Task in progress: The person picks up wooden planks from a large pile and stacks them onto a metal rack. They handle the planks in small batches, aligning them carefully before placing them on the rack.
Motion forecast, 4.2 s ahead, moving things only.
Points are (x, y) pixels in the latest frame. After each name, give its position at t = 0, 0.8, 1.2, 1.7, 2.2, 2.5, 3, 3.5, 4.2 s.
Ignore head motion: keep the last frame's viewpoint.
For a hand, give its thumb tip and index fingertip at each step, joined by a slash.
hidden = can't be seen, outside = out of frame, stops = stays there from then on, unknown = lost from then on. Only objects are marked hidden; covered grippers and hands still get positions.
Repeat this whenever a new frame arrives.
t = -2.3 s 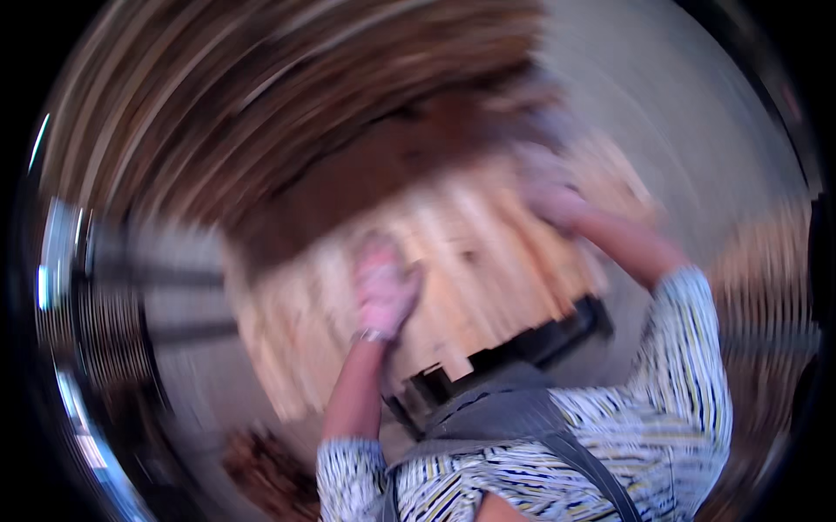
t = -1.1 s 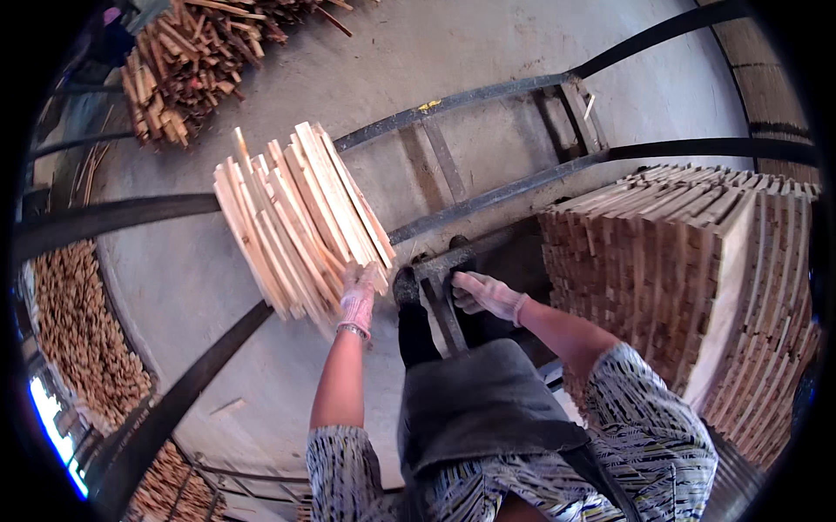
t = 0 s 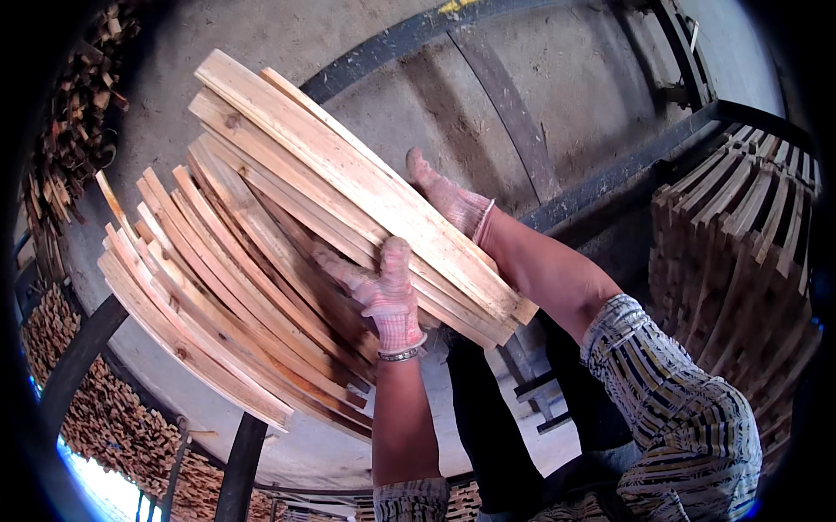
bundle of wooden planks: (363, 206) (481, 403) hidden hidden hidden hidden hidden hidden hidden
left hand: (390, 239)/(312, 245) (451, 433)/(470, 368) outside/(602, 500) unknown
right hand: (412, 151)/(377, 186) (500, 411)/(509, 307) outside/(736, 469) unknown

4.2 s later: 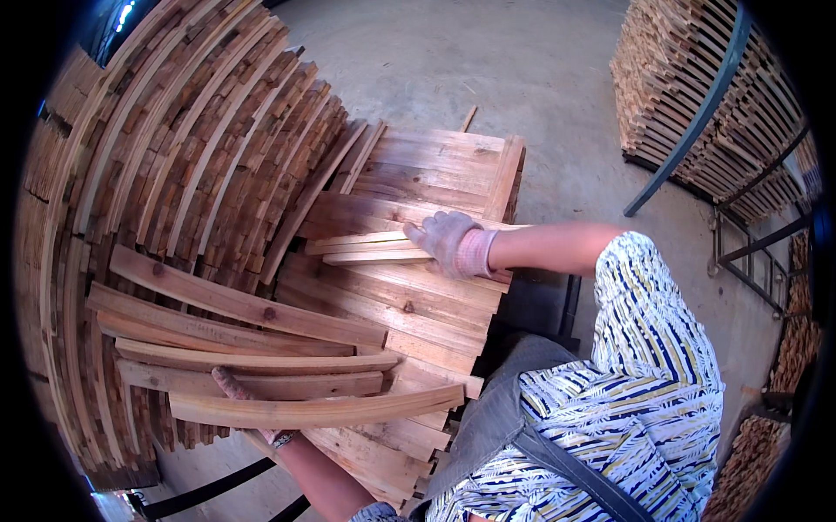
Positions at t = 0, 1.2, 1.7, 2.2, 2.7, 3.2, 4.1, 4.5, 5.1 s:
bundle of wooden planks: (255, 352) (251, 375) (257, 362) (264, 349) (260, 359) (253, 367) (240, 364) (300, 379) (300, 376)
single wooden plank: (311, 198) (311, 198) (297, 202) (276, 117) (411, 196) (404, 160) (390, 196) stops
small batch of wooden planks: (398, 245) (411, 213) stops
small batch of wooden planks: hidden hidden hidden hidden hidden hidden hidden (284, 292) (387, 256)
left hand: (216, 372)/(217, 367) (214, 401)/(214, 393) unknown
right hand: (428, 267)/(411, 227) (383, 227)/(365, 193) (290, 239)/(280, 235) (207, 22)/(196, 9) (391, 217)/(373, 172) (403, 169)/(373, 148) (249, 377)/(222, 296) (287, 330)/(262, 294) (428, 269)/(398, 236)

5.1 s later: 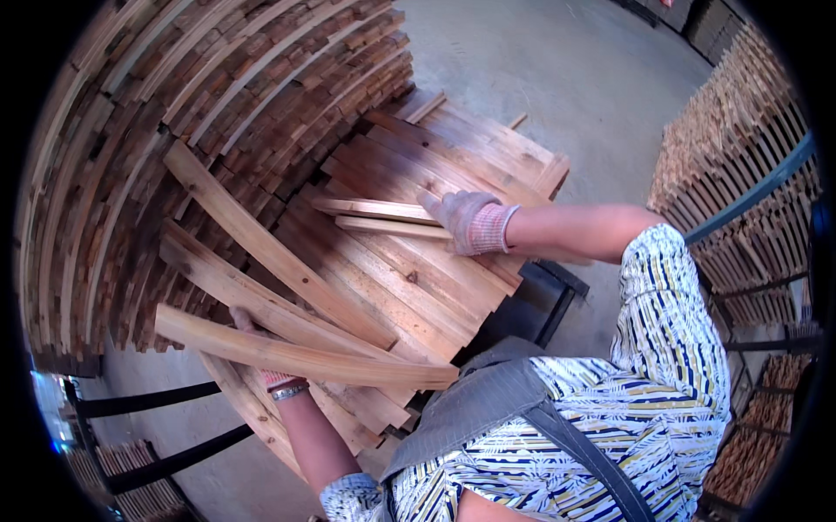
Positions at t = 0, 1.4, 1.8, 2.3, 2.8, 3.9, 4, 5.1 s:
bundle of wooden planks: (285, 307) (284, 327) (267, 322) (300, 346) (322, 350) (307, 365) (304, 361) hidden
small batch of wooden planks: (411, 219) (486, 143) (465, 161) (481, 164) (477, 151) (477, 151) (477, 151) hidden
pale wooden plank: hidden hidden hidden hidden (271, 256) (499, 108) (491, 110) (486, 180)
left hand: (233, 314)/(258, 299) (270, 386)/(282, 369) (277, 371)/(290, 364) (283, 379)/(289, 371) (298, 330)/(274, 342) (296, 346)/(274, 339) (297, 344)/(276, 338) (399, 233)/(373, 214)
right hand: (450, 246)/(433, 204) (481, 143)/(476, 130) (464, 167)/(452, 130) (460, 142)/(460, 129) (257, 276)/(268, 219) (483, 112)/(491, 109) (482, 116)/(489, 112) (465, 152)/(451, 151)

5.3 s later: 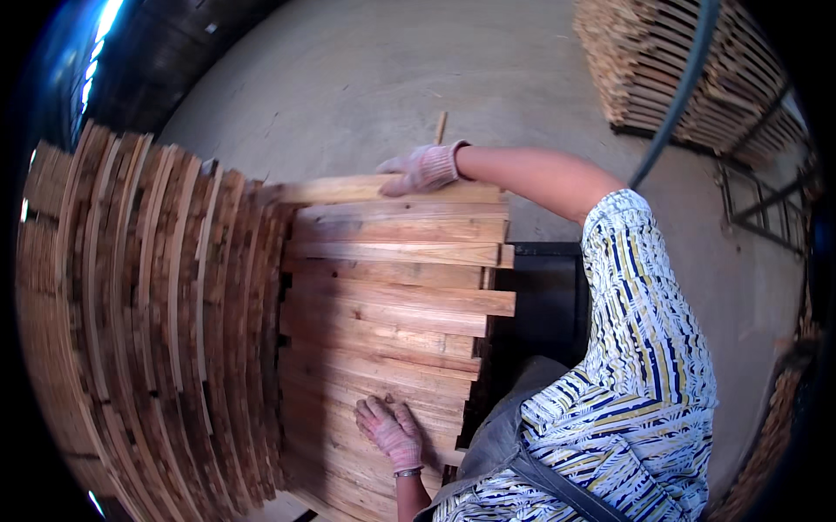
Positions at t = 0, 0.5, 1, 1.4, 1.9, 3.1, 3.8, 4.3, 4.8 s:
pale wooden plank: (389, 191) (419, 199) (428, 173) (417, 167) (425, 192) (400, 179) stops
left hand: (399, 400)/(367, 394) (417, 405)/(384, 398) (364, 491)/(351, 493) (378, 519)/(388, 510) unknown
right hand: (381, 196)/(381, 175) (393, 187)/(408, 178) (400, 152)/(422, 157) (401, 146)/(423, 153) (398, 168)/(411, 169) (522, 200)/(515, 192) (496, 235)/(512, 230) (476, 300)/(502, 293) (431, 444)/(446, 423)

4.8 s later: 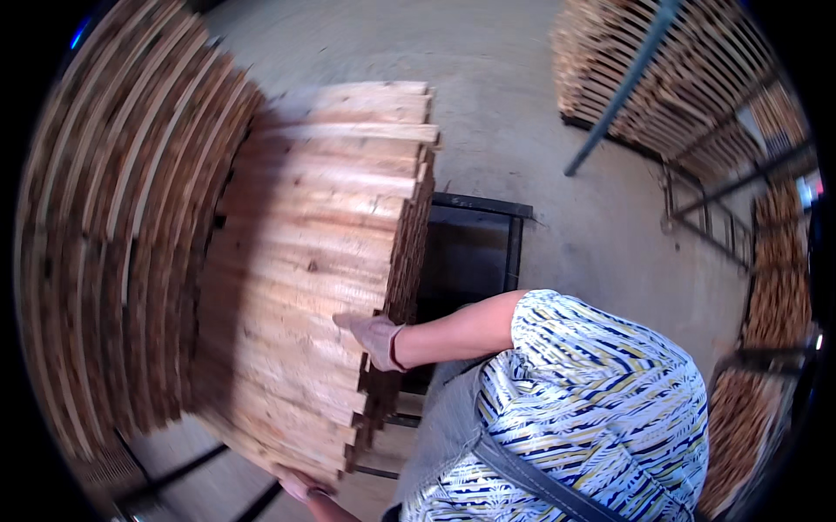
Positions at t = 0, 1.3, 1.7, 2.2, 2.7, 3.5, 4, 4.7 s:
pale wooden plank: (350, 94) (353, 81) (349, 129) (351, 134) (333, 130) stops
left hand: (272, 468)/(287, 465) (281, 432)/(277, 449) (276, 415)/(266, 436) (277, 406)/(264, 429) (274, 290)/(247, 301) (277, 263)/(249, 268) stops
right hand: (338, 337)/(357, 328) (334, 82)/(340, 79) (337, 133)/(316, 122) (309, 108)/(310, 100) (273, 112)/(276, 113) (268, 120)/(275, 121) (276, 121)/(280, 124) (268, 115)/(275, 122)

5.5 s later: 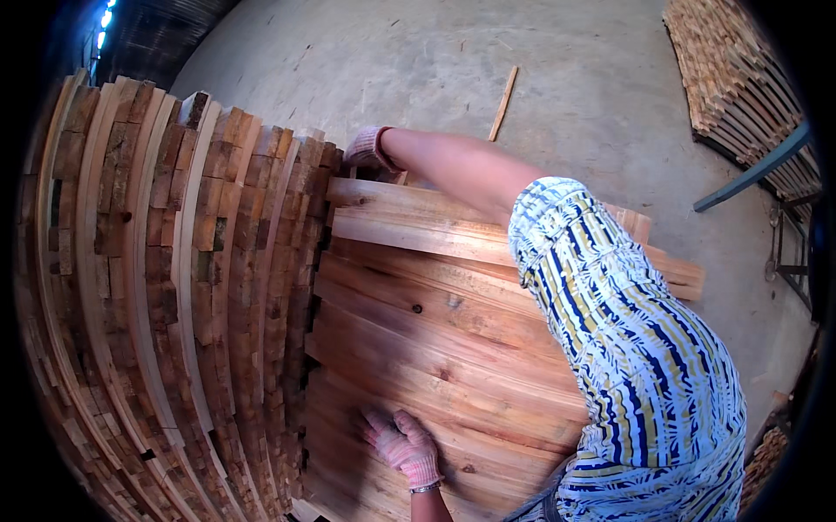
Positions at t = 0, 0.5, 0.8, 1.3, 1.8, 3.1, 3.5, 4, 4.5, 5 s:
pale wooden plank: (483, 230) (483, 230) (483, 230) (483, 230) (483, 230) (500, 209) (511, 197) stops
narrow wooden plank: (525, 295) (525, 295) (525, 295) (525, 295) (525, 295) (525, 295) (525, 295) (524, 286) (484, 255) (490, 270)
left hand: (399, 411)/(359, 406) (406, 415)/(367, 410) (406, 414)/(363, 410) (404, 415)/(365, 410) (410, 411)/(370, 408) (399, 396)/(362, 394) (389, 390)/(353, 388) (391, 385)/(356, 380) (399, 388)/(364, 385) (400, 388)/(362, 384)
right hand: (347, 167)/(355, 165) (381, 176)/(356, 149) (414, 180)/(352, 173) (385, 175)/(364, 173) (373, 173)/(357, 171) (447, 196)/(449, 171) (677, 236)/(675, 217) (657, 299)/(644, 295) (645, 282)/(636, 263) (646, 292)/(636, 265)

